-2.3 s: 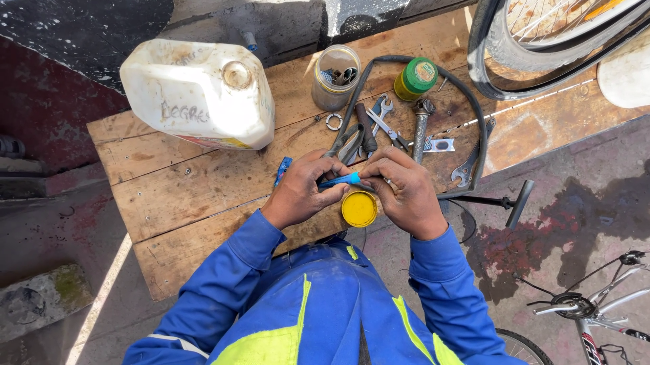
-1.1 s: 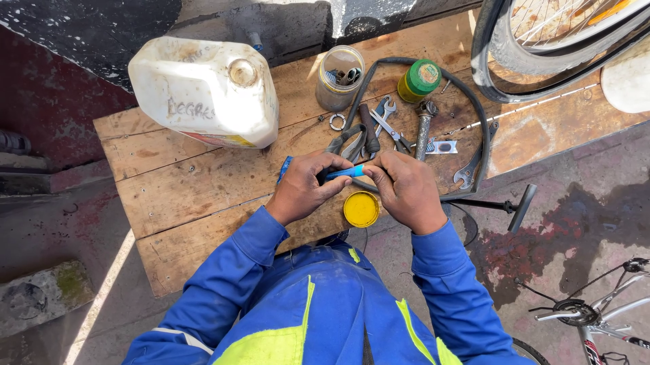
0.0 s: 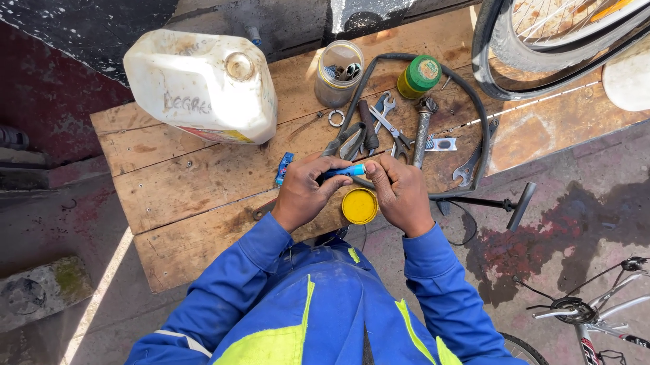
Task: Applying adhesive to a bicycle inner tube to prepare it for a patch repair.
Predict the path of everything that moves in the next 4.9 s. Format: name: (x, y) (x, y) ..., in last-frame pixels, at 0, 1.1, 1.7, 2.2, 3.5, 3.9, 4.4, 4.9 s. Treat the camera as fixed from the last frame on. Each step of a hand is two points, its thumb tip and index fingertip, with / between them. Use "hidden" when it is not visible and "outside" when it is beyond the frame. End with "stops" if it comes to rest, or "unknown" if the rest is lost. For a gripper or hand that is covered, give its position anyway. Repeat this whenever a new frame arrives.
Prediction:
black bicycle inner tube: (360, 181) (314, 132) (304, 139) (308, 142) (363, 161) (354, 157) stops
blue glue tube: (345, 171) (408, 100) (350, 71) hidden hidden hidden hidden hidden
small white glue cap: (366, 168) hidden (381, 76) hidden hidden hidden hidden hidden
left hand: (351, 178)/(351, 162) (311, 162)/(313, 165) (280, 167)/(276, 160) (288, 155)/(291, 146) (350, 198)/(363, 156) (349, 190)/(361, 145) stops
right hand: (373, 160)/(371, 179) (422, 108)/(426, 108) (373, 67)/(376, 67) (328, 139)/(320, 131) (380, 144)/(375, 132) (388, 151)/(367, 130) (386, 163)/(356, 158) (379, 160)/(345, 155)

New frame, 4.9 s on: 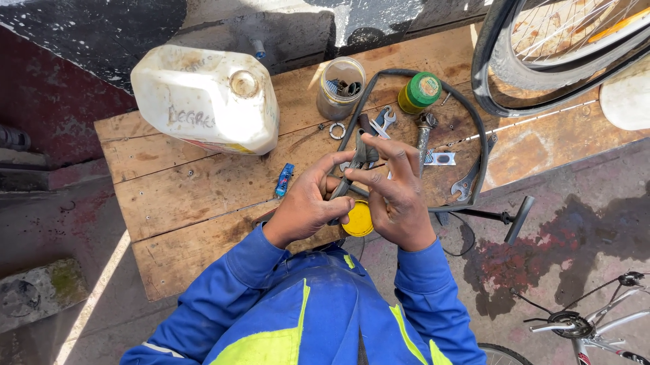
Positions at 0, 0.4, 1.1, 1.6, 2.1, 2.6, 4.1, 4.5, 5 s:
black bicycle inner tube: (351, 172) (352, 170) (357, 170) (364, 173) (366, 172) (360, 173) (345, 185) (349, 184) (357, 184)
left hand: (349, 205)/(357, 159) (350, 204)/(357, 159) (352, 205)/(362, 158) (335, 188)/(344, 165) (341, 179)/(348, 193) (341, 182)/(349, 190) (335, 183)/(338, 198) (339, 185)/(346, 187) (337, 183)/(345, 177)
right hand: (378, 178)/(345, 174) (378, 182)/(349, 183) (364, 172)/(370, 138) (404, 166)/(402, 139) (406, 152)/(402, 137) (389, 173)/(385, 151) (372, 195)/(343, 184) (363, 187)/(362, 157) (375, 180)/(378, 171)

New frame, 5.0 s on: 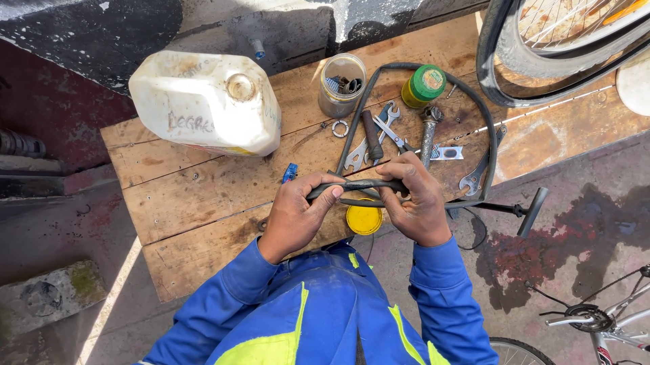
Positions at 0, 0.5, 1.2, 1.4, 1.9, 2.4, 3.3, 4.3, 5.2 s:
black bicycle inner tube: (357, 185) (357, 194) (349, 194) (349, 195) (351, 194) (351, 191) (357, 193) (354, 165) (340, 165)
left hand: (337, 184)/(345, 178) (337, 179)/(349, 185) (341, 174)/(347, 193) (341, 175)/(349, 196) (339, 171)/(344, 200) (334, 172)/(340, 197) (340, 173)/(350, 195) (323, 170)/(334, 194) (316, 175)/(329, 190)
right hand: (376, 180)/(379, 171) (372, 203)/(374, 194) (360, 216)/(353, 197) (361, 217)/(353, 200) (361, 210)/(359, 202) (363, 204)/(364, 193) (372, 208)/(376, 190) (391, 143)/(391, 137) (350, 105)/(360, 85)

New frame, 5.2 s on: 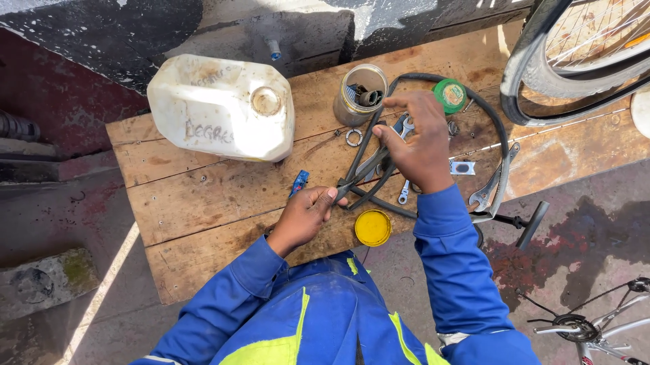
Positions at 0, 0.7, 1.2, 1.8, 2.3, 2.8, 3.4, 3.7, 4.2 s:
black bicycle inner tube: (355, 179) (349, 178) (347, 181) (348, 175) (357, 175) (340, 185) stops
clear plastic jar: (361, 94) (357, 95) (350, 97) (346, 100) (335, 113) stops
dark sandpaper roll: hidden hidden hidden (351, 95) hidden hidden (343, 105) stops
left hand: (331, 189)/(343, 204) (327, 184)/(339, 201) (326, 186)/(342, 202) (330, 176)/(345, 193) (342, 174)/(337, 194) (340, 167)/(333, 173) (346, 175)/(332, 180) (350, 178)/(337, 181) (343, 178)/(332, 183)
right hand: (374, 124)/(387, 104) (355, 122)/(360, 111) (368, 111)/(367, 109) (373, 105)/(370, 115) (367, 120)/(357, 124) (369, 127)/(353, 125) (364, 134)/(351, 127) (359, 134)/(352, 136) (345, 127)/(344, 132)

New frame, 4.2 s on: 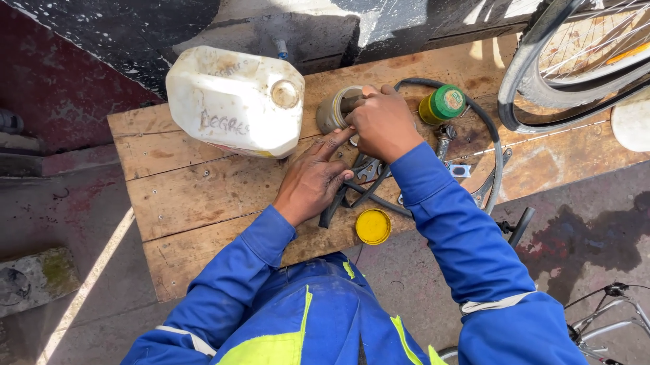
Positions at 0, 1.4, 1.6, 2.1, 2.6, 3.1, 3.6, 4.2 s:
black bicycle inner tube: (351, 185) (385, 183) (395, 187) (416, 210) (406, 194) (393, 190) (392, 195) (386, 194)
blue glue tube: hidden (391, 210) (420, 204) (453, 213) (439, 224) (424, 233) (396, 230) (402, 227)
small white glue cap: hidden hidden (445, 185) (484, 203) (454, 205) (431, 214) (393, 217) hidden
left hand: (355, 173)/(342, 178) (366, 188)/(382, 193) (364, 194)/(382, 202) (386, 221)/(409, 219) (387, 198)/(399, 197) (379, 198)/(382, 203) (397, 213)/(394, 212) (402, 210)/(394, 211)
right hand: (354, 125)/(352, 130) (414, 172)/(378, 169) (429, 171)/(423, 184) (458, 183)/(451, 190) (435, 194)/(426, 196) (432, 217)/(417, 202) (395, 232)/(385, 223) (401, 220)/(392, 216)

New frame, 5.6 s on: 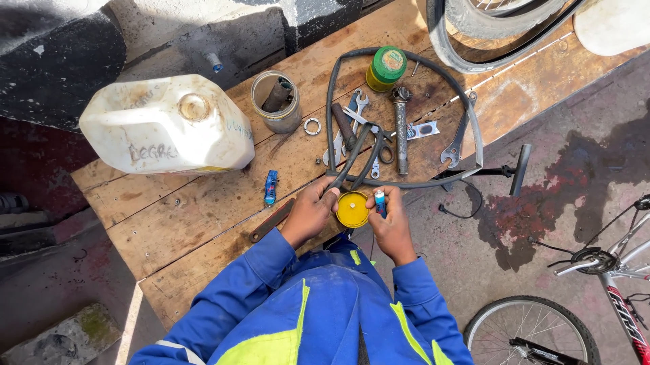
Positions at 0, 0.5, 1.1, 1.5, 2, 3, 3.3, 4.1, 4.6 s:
black bicycle inner tube: (345, 170) (345, 176) (352, 182) (355, 181) (354, 184) (353, 185) (354, 186) (356, 184) (355, 180)
blue glue tube: (381, 205) (379, 188) (380, 187) (397, 191) (396, 194) (389, 199) (390, 193) (395, 176) (391, 190)
left hand: (335, 191)/(344, 184) (329, 198)/(343, 175) (326, 205)/(355, 177) (325, 200)/(357, 173) (334, 203)/(364, 172) stops
right hand: (373, 213)/(374, 193) (371, 194)/(371, 178) (381, 191)/(368, 174) (400, 198)/(400, 187) (401, 193)/(399, 186) (389, 199)/(392, 194) (389, 191)/(392, 188) (396, 174)/(396, 173) (391, 186)/(392, 186)

